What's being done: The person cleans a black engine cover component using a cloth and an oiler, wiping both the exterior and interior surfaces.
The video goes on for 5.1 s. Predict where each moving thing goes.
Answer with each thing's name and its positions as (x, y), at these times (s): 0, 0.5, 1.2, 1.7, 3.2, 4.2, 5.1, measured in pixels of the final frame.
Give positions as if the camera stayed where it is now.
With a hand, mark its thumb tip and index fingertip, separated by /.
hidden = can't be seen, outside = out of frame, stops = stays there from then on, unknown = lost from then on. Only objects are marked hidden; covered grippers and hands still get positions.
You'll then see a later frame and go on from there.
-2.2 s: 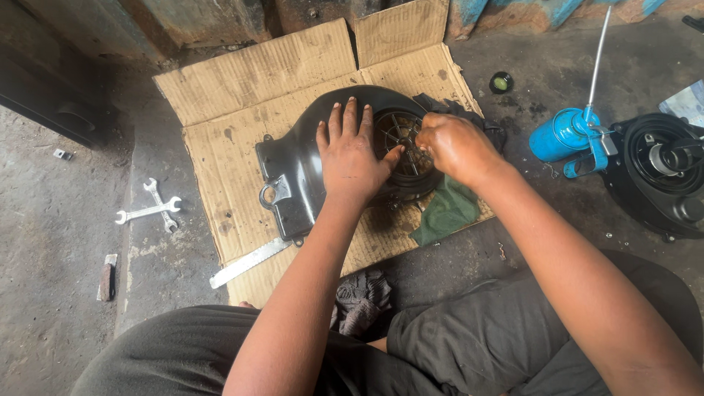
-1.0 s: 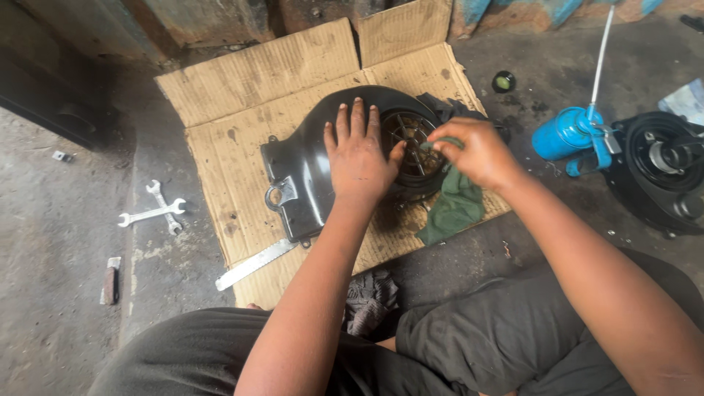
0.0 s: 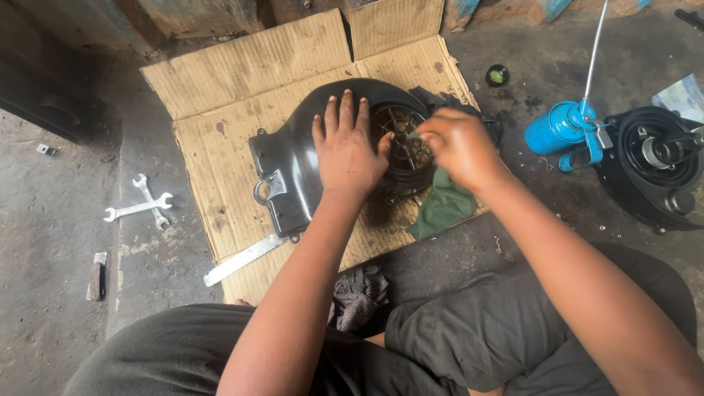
right hand: (428, 141)/(421, 130) (429, 147)/(420, 142) (419, 146)/(415, 134) (433, 162)/(413, 149) (420, 149)/(417, 150) (429, 162)/(405, 152) (405, 156)/(421, 108)

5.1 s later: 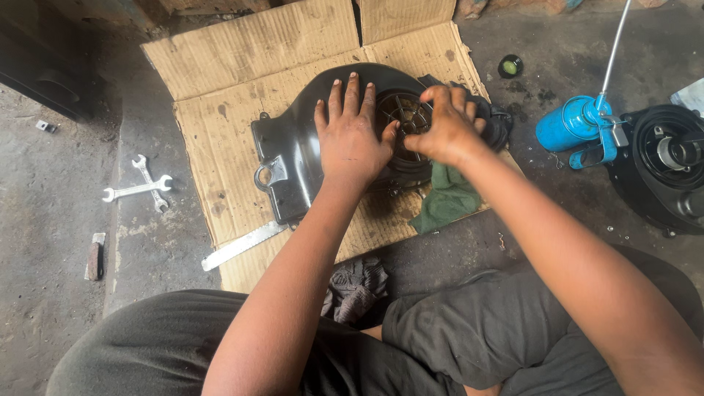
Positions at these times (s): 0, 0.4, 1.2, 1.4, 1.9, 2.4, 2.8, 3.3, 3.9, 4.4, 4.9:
black engine cover with round grille: (345, 135) (347, 136) (352, 135) (352, 137) (348, 131) (347, 132) (352, 134) (336, 89) (355, 90) (371, 79) (363, 72)
green cloth: (447, 198) (447, 196) (452, 194) (455, 200) (446, 183) (454, 171) (457, 189) (449, 178) (452, 181) (478, 161) (495, 141)
left hand: (395, 127)/(367, 85) (396, 126)/(369, 83) (398, 126)/(370, 83) (398, 128)/(372, 85) (395, 125)/(369, 81) (394, 123)/(369, 80) (330, 77)/(306, 97) (328, 12)/(285, 44) outside/(297, 15) (348, 122)/(343, 82) (436, 99)/(440, 57)
right hand: (411, 148)/(429, 99) (411, 142)/(434, 83) (416, 148)/(439, 99) (411, 145)/(439, 96) (428, 143)/(452, 112) (463, 100)/(468, 100) (445, 129)/(449, 127) (428, 117)/(429, 114) (443, 110)/(440, 105) (513, 68)/(516, 61) (486, 73)/(495, 67)

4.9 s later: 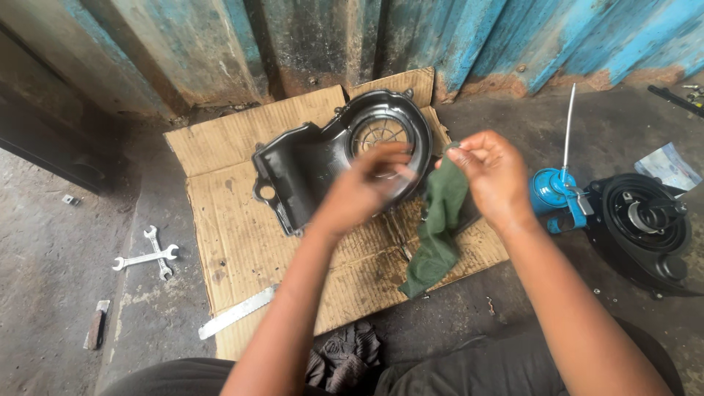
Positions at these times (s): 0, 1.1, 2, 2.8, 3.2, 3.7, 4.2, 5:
black engine cover with round grille: (339, 163) (339, 163) (349, 158) (306, 185) (302, 174) (294, 177) (295, 179) (291, 174)
green cloth: (438, 225) (384, 243) (562, 197) (416, 296) stops
blue oil can with long spout: (553, 191) (553, 191) (553, 191) (553, 191) (554, 192) (559, 197) (498, 212) (466, 218)
left hand: (406, 179)/(407, 145) (522, 267)/(515, 263) (291, 173)/(269, 166) (251, 153)/(237, 126) (237, 149)/(225, 118) (233, 155)/(210, 117) (238, 157)/(206, 96) (226, 142)/(205, 110)
right hand: (452, 153)/(459, 148) (503, 257)/(493, 245) (510, 193)/(518, 165) (474, 207)/(470, 181) (617, 190)/(614, 211) (604, 194)/(567, 196) (548, 171)/(550, 195) (487, 186)/(492, 208)

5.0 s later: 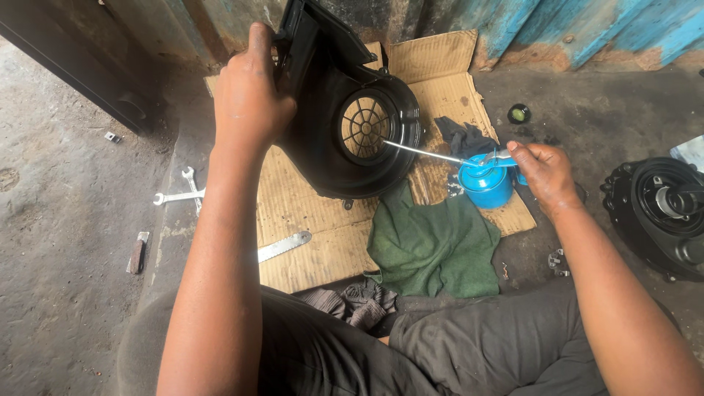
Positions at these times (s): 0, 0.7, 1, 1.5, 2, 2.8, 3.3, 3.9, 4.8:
left hand: (281, 77)/(268, 42) (279, 75)/(268, 41) (278, 75)/(268, 41) (281, 71)/(273, 25) (281, 74)/(268, 25) (282, 73)/(269, 19) (278, 72)/(269, 24) stops
right hand: (513, 148)/(515, 170) (505, 149)/(521, 174) (509, 146)/(522, 170) (505, 147)/(512, 168) (505, 144)/(513, 166) (498, 145)/(508, 166) stops

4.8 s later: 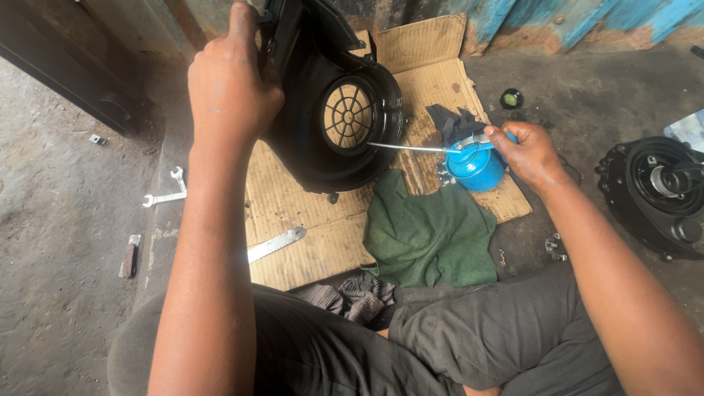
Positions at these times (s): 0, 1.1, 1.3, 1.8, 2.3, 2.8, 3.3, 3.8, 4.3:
black engine cover with round grille: (327, 96) (325, 94) (325, 94) (326, 94) (297, 73) (280, 55) (290, 53) (295, 60) (282, 59)
blue oil can with long spout: (476, 164) (477, 163) (476, 164) (475, 165) (450, 159) stops
left hand: (263, 60)/(249, 18) (260, 63)/(245, 22) (261, 58)/(245, 20) (263, 63)/(249, 26) (214, 48)/(189, 6) (183, 25)/outside (205, 21)/outside (210, 27)/outside (199, 29)/outside
right hand: (488, 132)/(504, 154) (489, 129)/(506, 154) (489, 131)/(504, 155) (506, 121)/(502, 142) (498, 123)/(487, 139) (486, 118)/(478, 140) stops

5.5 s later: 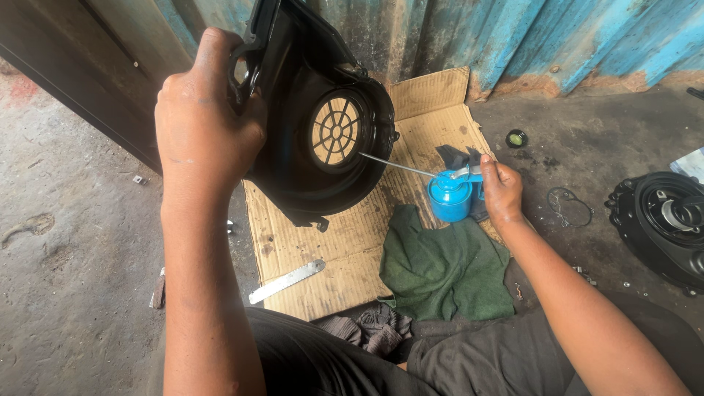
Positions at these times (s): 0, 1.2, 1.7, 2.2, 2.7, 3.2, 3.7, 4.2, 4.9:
black engine cover with round grille: (310, 114) (311, 113) (316, 116) (310, 113) (312, 114) (312, 122) (340, 145) (342, 145) (334, 141)
blue oil can with long spout: (452, 195) (451, 195) (450, 195) (451, 195) (452, 196) (459, 193) (488, 179) (509, 182) (569, 183)
left hand: (242, 98)/(237, 51) (247, 95)/(231, 50) (250, 89)/(232, 52) (242, 94)/(227, 45) (250, 94)/(234, 51) (253, 100)/(239, 70) (303, 119)/(292, 96) (301, 125)/(292, 101) (290, 117)/(283, 94)
right hand: (485, 158)/(485, 184) (484, 159)/(482, 182) (483, 160)/(482, 181) (485, 160)/(483, 182) (483, 161)/(486, 185) (521, 154)/(502, 169) (544, 163)/(535, 169) (571, 161)/(558, 161) (652, 206)/(633, 204)

